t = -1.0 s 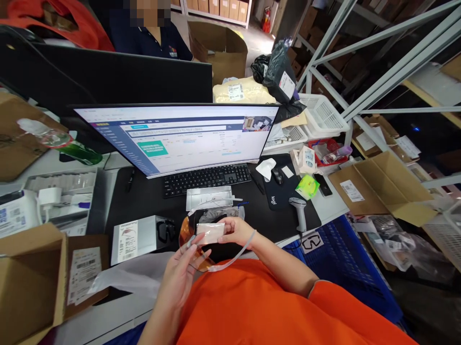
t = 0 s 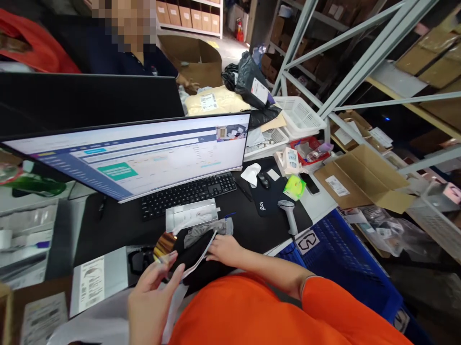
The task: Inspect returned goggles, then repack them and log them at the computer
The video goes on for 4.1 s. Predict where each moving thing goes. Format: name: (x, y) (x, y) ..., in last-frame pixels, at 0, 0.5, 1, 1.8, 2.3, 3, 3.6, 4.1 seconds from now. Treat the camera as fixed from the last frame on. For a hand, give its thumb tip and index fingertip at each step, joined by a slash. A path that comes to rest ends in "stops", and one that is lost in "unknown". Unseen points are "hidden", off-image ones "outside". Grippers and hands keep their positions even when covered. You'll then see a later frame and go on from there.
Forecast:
orange mirrored goggles: (171, 254) (199, 254) (195, 255) (186, 255) (185, 253) (191, 251) (182, 248) (185, 246)
white cleaning cloth: (251, 174) (251, 174) (251, 172) (253, 174) (217, 236) (181, 265) (177, 265) (182, 260)
left hand: (185, 264)/(176, 261) (202, 273)/(190, 269) (195, 275)/(188, 276) (186, 269)/(178, 271) (188, 263)/(180, 269) (190, 273)/(188, 272) (179, 273)/(179, 274) (182, 273)/(181, 274)
right hand: (207, 257)/(210, 253) (257, 190)/(259, 184) (252, 182)/(253, 179) (260, 174)/(256, 174) (242, 215)/(241, 213) (184, 272)/(207, 267) (175, 270)/(206, 255) (182, 265)/(208, 251)

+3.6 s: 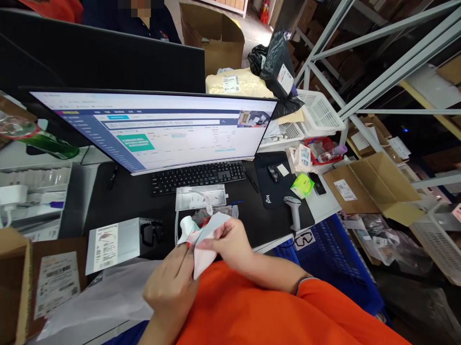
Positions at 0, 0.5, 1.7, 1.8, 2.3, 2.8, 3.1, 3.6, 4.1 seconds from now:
orange mirrored goggles: (200, 226) (202, 224) (196, 253) (198, 253) (204, 232) (192, 244) (194, 237) (203, 227) (203, 224)
white cleaning cloth: (204, 241) (207, 236) (200, 272) (203, 279) (204, 250) (200, 273) (198, 250) (190, 250) (191, 249)
left hand: (194, 249)/(195, 250) (196, 250)/(196, 250) (192, 266)/(198, 268) (189, 268)/(196, 271) (188, 251)/(170, 223) (192, 239)/(188, 225) (191, 244)/(187, 224) (198, 257)/(197, 230) (195, 261)/(194, 232)
right hand: (196, 245)/(222, 236) (201, 241)/(223, 233) (209, 271)/(224, 257) (219, 271)/(228, 256) (224, 240)/(243, 233) (214, 263)/(217, 264) (234, 233)/(222, 223) (206, 233)/(236, 231) (198, 246)/(234, 242)

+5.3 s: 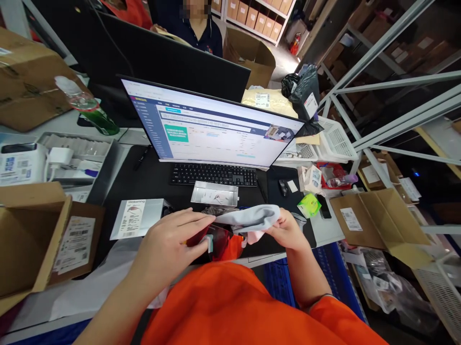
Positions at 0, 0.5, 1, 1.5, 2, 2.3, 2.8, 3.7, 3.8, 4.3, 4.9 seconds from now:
orange mirrored goggles: (218, 241) (218, 242) (215, 240) (220, 228) (231, 228) (218, 235) (206, 214) (236, 233) (235, 233) (241, 248) (234, 241)
white cleaning cloth: (252, 219) (234, 221) (218, 247) (225, 225) (239, 243) (251, 206) (269, 191) stops
left hand: (205, 232)/(214, 219) (205, 231)/(213, 221) (209, 233)/(217, 228) (212, 240)/(209, 218) (215, 247)/(227, 239) (213, 257)/(214, 258) (224, 221)/(206, 210) (210, 228)/(216, 220) (207, 228)/(213, 221) (201, 238)/(211, 228) (200, 231)/(208, 226)
right hand: (260, 228)/(258, 230) (245, 233)/(243, 226) (228, 250)/(229, 251) (225, 229)/(235, 229) (241, 225)/(256, 224) (269, 187)/(275, 192) (233, 254)/(227, 230) (279, 227)/(264, 229) (278, 229)/(263, 229) (273, 225)/(261, 219) (271, 229)/(259, 221)

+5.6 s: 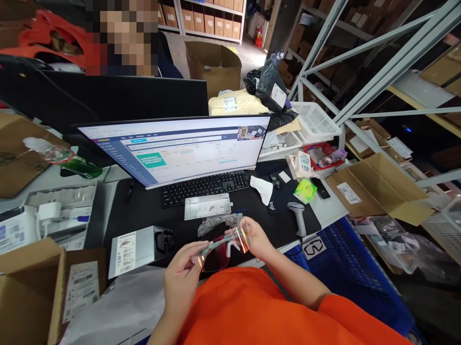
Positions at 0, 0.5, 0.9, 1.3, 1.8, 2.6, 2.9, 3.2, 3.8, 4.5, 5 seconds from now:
orange mirrored goggles: (223, 248) (255, 226) (275, 219) (273, 213) (264, 216) (271, 214) (279, 208) (277, 202) (250, 223) (235, 237) (228, 251)
grey drawstring pouch: (216, 223) (216, 223) (218, 221) (222, 219) (222, 219) (217, 222) (245, 209) (222, 209) (206, 236) (203, 239) (207, 235)
left hand: (203, 252)/(206, 248) (225, 239)/(224, 239) (249, 222)/(244, 217) (240, 220)/(239, 220) (253, 223)/(256, 217) (241, 222)/(236, 222) (240, 212)/(240, 213) (212, 213)/(213, 218) (211, 251)/(217, 246) (213, 246)/(213, 250) (209, 246)/(207, 253)
right hand: (231, 233)/(239, 232) (273, 230)/(271, 231) (291, 227)/(286, 226) (288, 220)/(285, 222) (282, 217)/(278, 221) (287, 220)/(282, 221) (293, 216)/(291, 215) (290, 213)/(289, 210) (270, 231)/(266, 229) (249, 248)/(247, 248) (244, 258)/(236, 257)

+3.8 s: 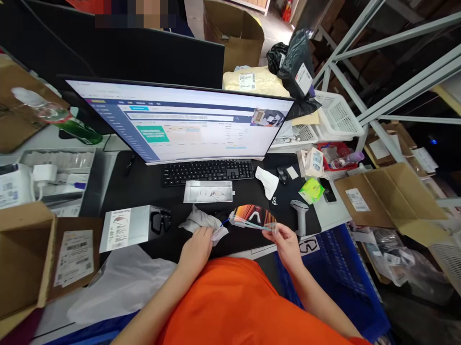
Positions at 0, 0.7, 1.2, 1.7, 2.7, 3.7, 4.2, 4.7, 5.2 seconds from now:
orange mirrored goggles: (252, 218) (234, 230) (225, 242) (222, 241) (234, 230) (202, 233) (207, 233) (200, 237) (203, 240)
grey drawstring pouch: (204, 223) (200, 226) (204, 223) (209, 227) (217, 217) (176, 222) (182, 232) (182, 236) (194, 235)
left hand: (207, 239)/(213, 234) (209, 235)/(209, 238) (206, 234)/(203, 241) (209, 221)/(211, 220) (215, 222)/(206, 222) (182, 238)/(172, 251) (188, 242)/(184, 260) (185, 246)/(175, 263) (199, 247)/(195, 263)
right hand: (273, 229)/(268, 227) (248, 243)/(244, 243) (241, 252)/(232, 250) (238, 248)/(228, 246) (240, 237)/(237, 239) (218, 239)/(213, 239) (224, 236)/(219, 242) (211, 232)/(209, 239) (213, 235)/(211, 234)

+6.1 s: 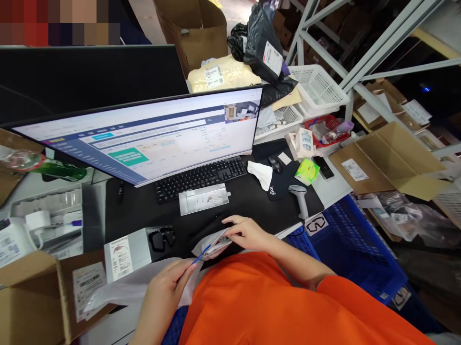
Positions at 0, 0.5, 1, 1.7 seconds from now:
grey drawstring pouch: (211, 245) (227, 247) (242, 239) (259, 219)
left hand: (195, 267)/(196, 267) (204, 280)/(208, 287) (223, 259)/(226, 250) (224, 248)/(227, 230)
right hand: (232, 234)/(221, 238) (247, 232)/(241, 216) (245, 241)/(239, 235) (258, 223)/(256, 211)

